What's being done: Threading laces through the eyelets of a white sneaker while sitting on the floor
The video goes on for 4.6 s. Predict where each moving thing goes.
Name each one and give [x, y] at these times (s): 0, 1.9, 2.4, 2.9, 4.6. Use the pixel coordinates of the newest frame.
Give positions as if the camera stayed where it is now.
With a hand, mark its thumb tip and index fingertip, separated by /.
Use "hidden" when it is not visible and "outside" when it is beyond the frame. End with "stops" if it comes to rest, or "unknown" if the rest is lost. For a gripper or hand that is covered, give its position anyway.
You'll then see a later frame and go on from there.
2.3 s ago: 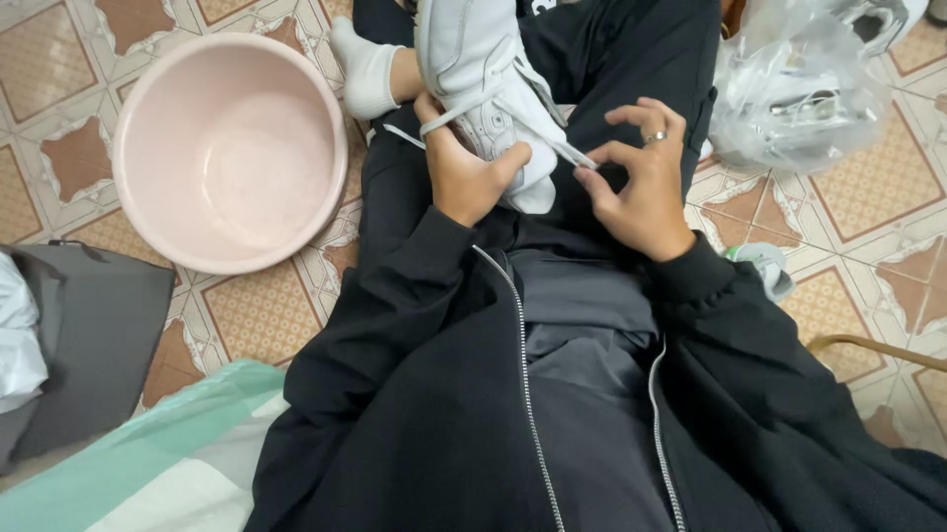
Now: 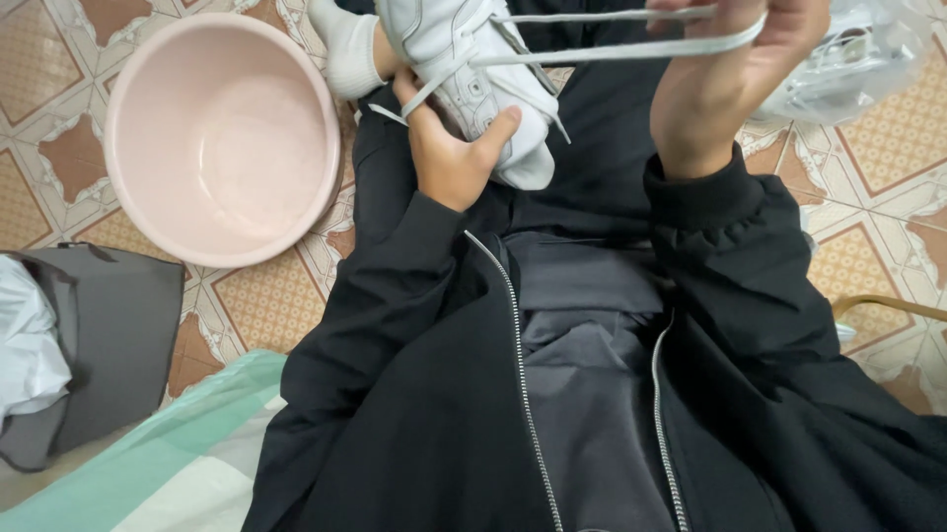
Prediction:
white sneaker: [473, 77] hidden [497, 69] [490, 78] [580, 96]
white shoelace: [592, 53] [564, 56] [520, 42] [437, 88] outside
right hand: outside [604, 69]/[598, 111] [498, 83]/[509, 87] [501, 82]/[517, 96] outside

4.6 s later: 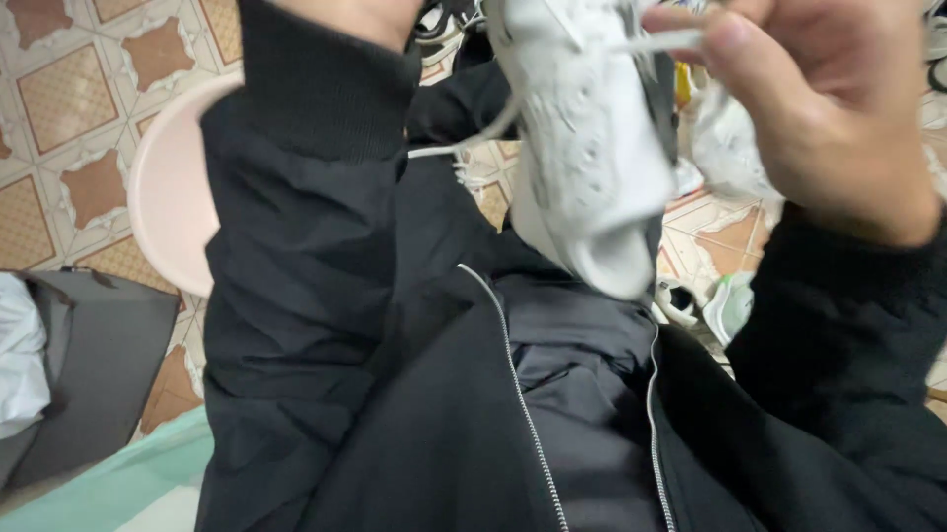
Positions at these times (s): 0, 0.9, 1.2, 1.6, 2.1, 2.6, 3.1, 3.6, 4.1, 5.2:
white sneaker: [584, 140] [566, 187] [563, 190] [546, 195] [531, 194] [535, 190] [550, 178] [551, 170] [565, 173] [565, 182]
white shoelace: [636, 44] [517, 137] [529, 147] [551, 150] [553, 162] [554, 174] [563, 151] [580, 145] [612, 146] [540, 127]
left hand: outside [441, 173]/[404, 140] [571, 246]/[553, 168] [552, 217]/[538, 179] [541, 228]/[525, 200] [577, 249]/[557, 215] [575, 231]/[579, 215] [542, 218]/[542, 189] [535, 219]/[536, 181] [512, 56]/[513, 87]
right hand: [709, 39]/[697, 48] [587, 138]/[564, 140] [572, 150]/[568, 156] [650, 119]/[632, 132] unknown

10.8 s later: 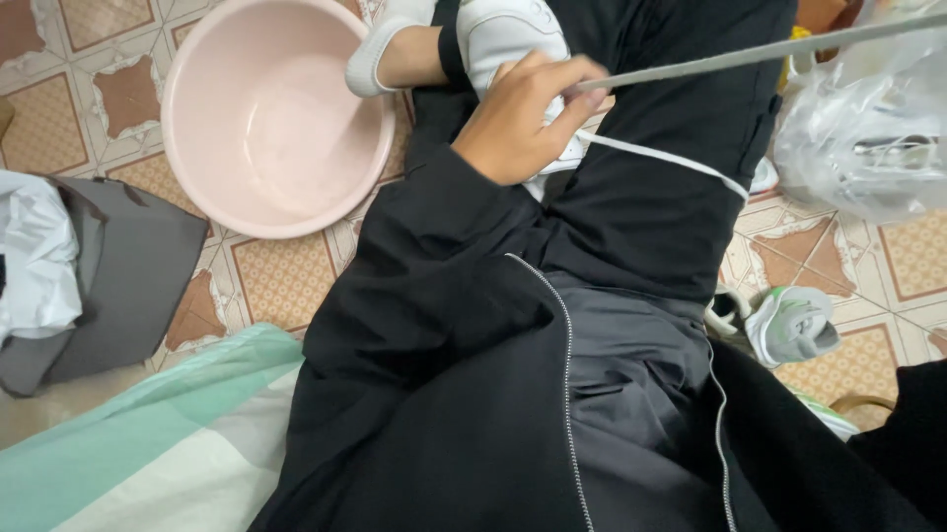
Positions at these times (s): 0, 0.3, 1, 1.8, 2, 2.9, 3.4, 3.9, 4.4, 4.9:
white sneaker: [515, 59] [525, 76] [540, 86] [541, 80] [533, 85] [557, 60] [555, 52] [578, 65] [643, 66] [641, 73]
white shoelace: [666, 69] [584, 40] [452, 88] [497, 92] [497, 99] [511, 73] [512, 58] [524, 54] [551, 82] [633, 46]
left hand: [598, 101]/[603, 98] [475, 98]/[463, 105] [338, 120]/[323, 124] [576, 133]/[539, 95] [571, 132]/[537, 117] [564, 115]/[554, 73] [552, 111]/[539, 61] [559, 84]/[561, 59] [613, 119]/[618, 80] [630, 75]/[637, 44]

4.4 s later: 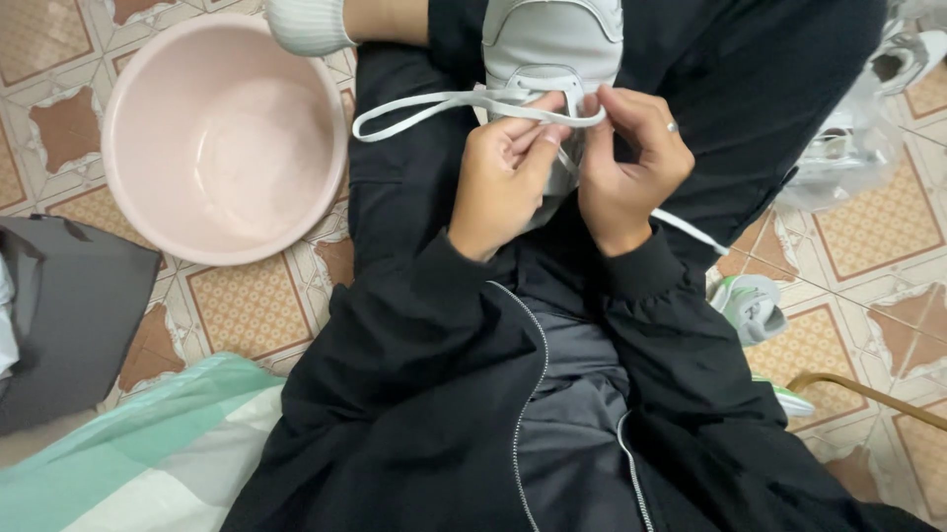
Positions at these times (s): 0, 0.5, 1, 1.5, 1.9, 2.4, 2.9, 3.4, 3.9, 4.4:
white sneaker: [550, 92] [540, 100] [537, 105] [547, 117] [548, 116] [546, 125] [555, 129] [555, 121] [554, 127] [552, 111]
white shoelace: [496, 105] [567, 72] [535, 70] [562, 85] [577, 92] [571, 97] [581, 104] [436, 131] [436, 136] [525, 96]
left hand: [555, 138]/[559, 103] [562, 99]/[571, 70] [543, 97]/[565, 91] [559, 114]/[578, 89] [558, 119]/[573, 92] [560, 116]/[574, 103] [565, 101]/[554, 97] [560, 118]/[552, 115] [562, 108]/[557, 106] [574, 178]/[555, 181]
right hand: [591, 110]/[601, 93] [591, 76]/[599, 59] [588, 91]/[584, 68] [574, 124]/[604, 92] [592, 125]/[605, 81] [593, 126]/[594, 95] [589, 125]/[597, 96] [592, 131]/[591, 94] [589, 124]/[593, 95] [595, 124]/[596, 96]

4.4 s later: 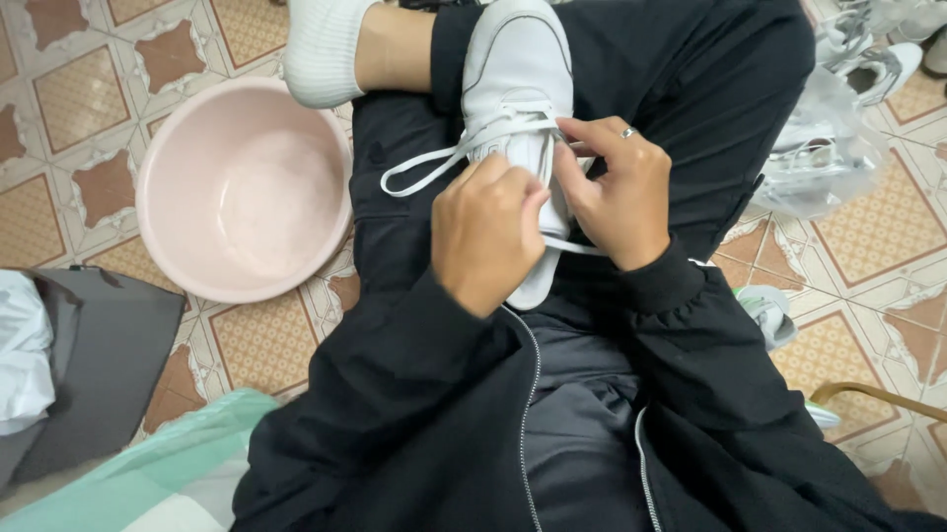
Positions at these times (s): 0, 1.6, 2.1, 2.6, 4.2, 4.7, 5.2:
white sneaker: [522, 140] [524, 164] stops
white shoelace: [496, 130] hidden [437, 222] [530, 245] hidden hidden [536, 127]
right hand: [563, 147]/[561, 123] [573, 155]/[571, 132] [537, 145]/[527, 134] [559, 150]/[554, 142] unknown

